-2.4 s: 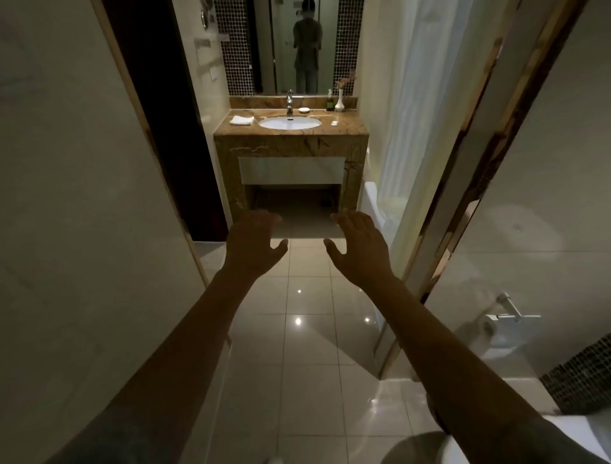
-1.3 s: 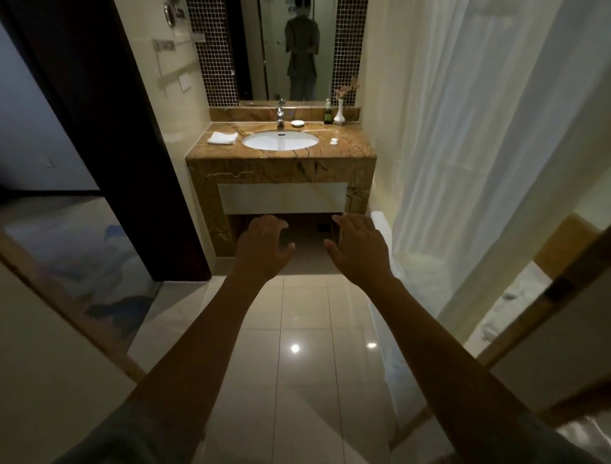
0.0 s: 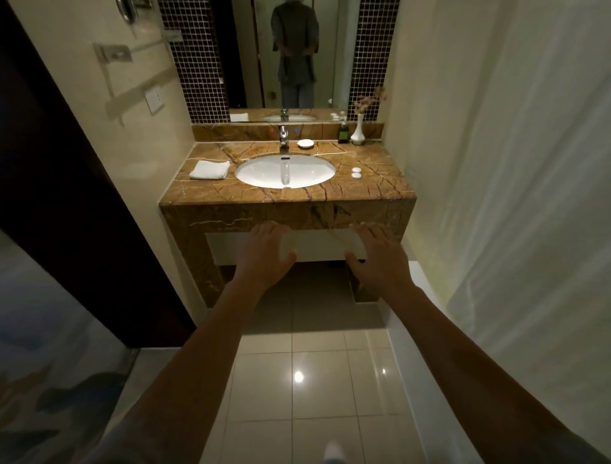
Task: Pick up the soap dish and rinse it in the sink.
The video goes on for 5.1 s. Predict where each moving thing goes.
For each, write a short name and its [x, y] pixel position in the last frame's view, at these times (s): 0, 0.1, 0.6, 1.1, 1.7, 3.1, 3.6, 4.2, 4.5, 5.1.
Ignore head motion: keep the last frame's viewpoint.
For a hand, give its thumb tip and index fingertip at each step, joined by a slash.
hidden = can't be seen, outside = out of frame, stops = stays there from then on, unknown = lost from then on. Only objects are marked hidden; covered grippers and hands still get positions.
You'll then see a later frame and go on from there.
small white soap dish: [305, 144] [305, 144] [305, 144] [305, 144] [305, 144] [305, 144] [305, 144] [306, 145] [303, 150] [289, 159]
left hand: [295, 251]/[288, 229] [294, 239]/[287, 219] [295, 176]/[288, 163] [290, 150]/[285, 140] [284, 135]/[281, 129] [303, 141]/[302, 142] [301, 145]/[296, 151] [300, 145]/[299, 151] [295, 151]/[295, 154] [281, 157]/[277, 159]
right hand: [346, 250]/[354, 226] [339, 239]/[347, 217] [328, 184]/[333, 171] [320, 163]/[324, 151] [304, 143]/[309, 136] [318, 143]/[319, 140] [314, 142]/[313, 145] [314, 145]/[315, 148] [312, 153]/[314, 155] [296, 159]/[301, 163]

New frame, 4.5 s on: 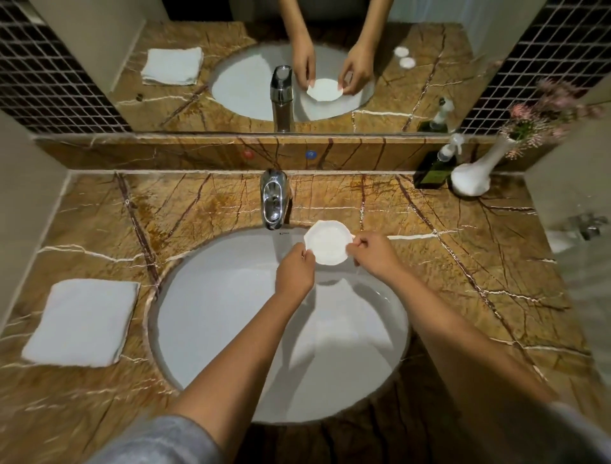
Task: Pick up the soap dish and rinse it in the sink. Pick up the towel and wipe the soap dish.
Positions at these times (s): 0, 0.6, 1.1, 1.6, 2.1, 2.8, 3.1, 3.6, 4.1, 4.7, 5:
small white soap dish: [328, 242] [288, 298] [280, 299] [193, 287] [59, 355] [17, 385] [1, 399] [26, 387] [131, 316] [233, 292] [242, 290]
white hand towel: [83, 321] [83, 321] [83, 321] [83, 321] [83, 321] [66, 337] [44, 356] [49, 341] [116, 299] [242, 308] [242, 277]
left hand: [307, 249]/[306, 263] [266, 297]/[256, 308] [255, 301]/[248, 310] [173, 288]/[181, 280] [20, 374]/[45, 359] outside outside outside/[1, 404] [98, 312]/[119, 300] [214, 283]/[231, 277] [232, 276]/[246, 268]
right hand: [350, 249]/[356, 258] [309, 290]/[322, 298] [301, 291]/[310, 302] [212, 279]/[225, 305] [79, 325]/[114, 336] [77, 325]/[65, 307] [35, 391]/[63, 353] [75, 362]/[42, 341] [132, 321]/[114, 289] [248, 312]/[234, 295] [252, 302]/[235, 274]

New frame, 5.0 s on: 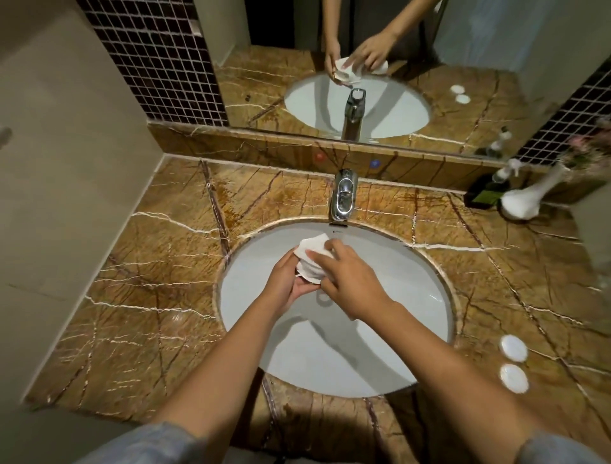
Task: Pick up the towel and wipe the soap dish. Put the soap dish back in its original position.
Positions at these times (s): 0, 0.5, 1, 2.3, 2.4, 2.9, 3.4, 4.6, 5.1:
small white soap dish: [309, 267] [322, 264] [326, 268] [348, 287] [347, 287] [344, 284] [341, 281] [133, 297] [225, 264]
white hand towel: [316, 253] [336, 258] [383, 276] [395, 258] [380, 261] [375, 289] [373, 294] [167, 334] [171, 297]
left hand: [303, 252]/[314, 249] [305, 252]/[318, 251] [314, 262]/[319, 260] [344, 277]/[350, 275] [356, 275]/[361, 278] [361, 284]/[362, 288] [333, 276]/[336, 268] [121, 305]/[107, 310] [216, 264]/[205, 265]
right hand: [323, 274]/[310, 249] [342, 274]/[333, 251] [381, 267]/[375, 271] [392, 257]/[384, 239] [379, 262]/[364, 245] [369, 276]/[351, 271] [378, 295]/[361, 277] [149, 303]/[167, 279] [252, 253]/[251, 264]

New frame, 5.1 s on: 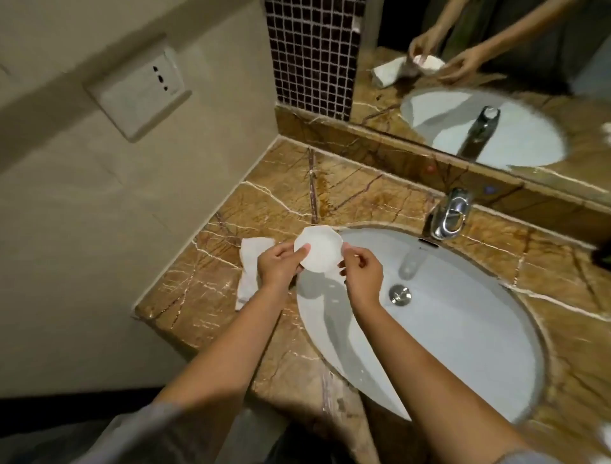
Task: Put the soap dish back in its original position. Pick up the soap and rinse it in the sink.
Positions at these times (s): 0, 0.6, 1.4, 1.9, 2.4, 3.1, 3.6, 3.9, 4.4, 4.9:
small white soap dish: [319, 249] [485, 275] [510, 241] stops
round white soap: outside outside hidden hidden hidden outside outside outside [589, 331] [510, 238]
round white soap: outside outside outside outside outside outside outside outside [603, 331] [517, 232]
left hand: [310, 246]/[299, 244] [462, 262]/[457, 267] [486, 236]/[484, 236] [483, 241]/[492, 251] [586, 364]/[577, 358] [578, 383]/[566, 370] [595, 410]/[576, 397] [566, 387]/[555, 376] [487, 304]/[481, 294] [446, 275]/[440, 271]
right hand: [347, 246]/[342, 256] [510, 285]/[505, 289] [532, 251]/[525, 254] [553, 270]/[555, 269] outside outside outside outside [559, 331]/[577, 318] [500, 242]/[508, 231]

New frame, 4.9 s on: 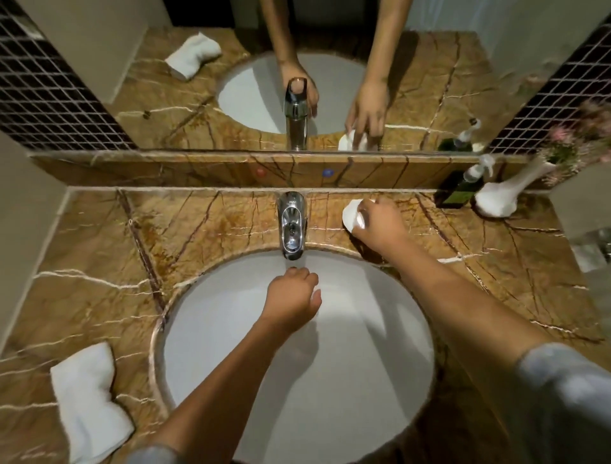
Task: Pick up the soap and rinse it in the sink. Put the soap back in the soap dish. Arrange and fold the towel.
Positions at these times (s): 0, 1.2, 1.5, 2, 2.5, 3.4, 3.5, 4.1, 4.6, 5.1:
white hand towel: [90, 404] [90, 404] [90, 404] [77, 398] [102, 398] [92, 399] [96, 402] [96, 384] [66, 353] [92, 370]
left hand: [318, 287]/[314, 280] [253, 332]/[252, 322] [119, 401]/[126, 381] [45, 445]/[55, 388] [62, 425]/[84, 380] [66, 423]/[86, 394] [75, 428]/[86, 393] [59, 364]/[59, 358] [25, 381]/[36, 362] [29, 423]/[41, 414]
right hand: [355, 225]/[361, 209] [288, 315]/[286, 312] [184, 373]/[185, 362] outside/[52, 413] [99, 416]/[107, 403] [76, 451]/[83, 421] [78, 418]/[91, 401] [96, 374]/[111, 371] [99, 365]/[81, 361] [99, 421]/[105, 403]

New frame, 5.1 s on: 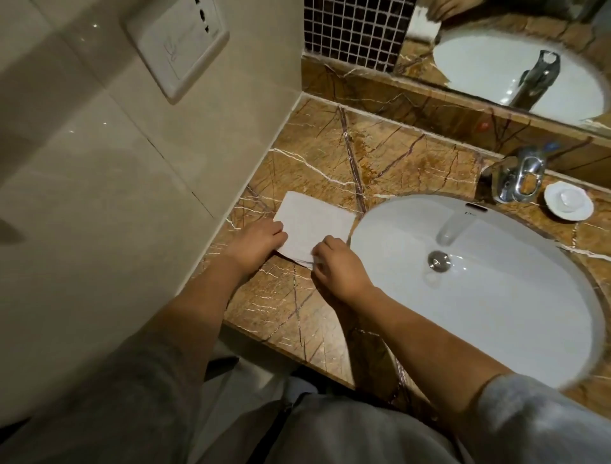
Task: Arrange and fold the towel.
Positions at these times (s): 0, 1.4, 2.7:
left hand: [270, 243]/[276, 241] [245, 245]/[251, 232] [308, 232]/[308, 204]
right hand: [315, 264]/[316, 254] [268, 253]/[274, 230] [313, 236]/[331, 212]

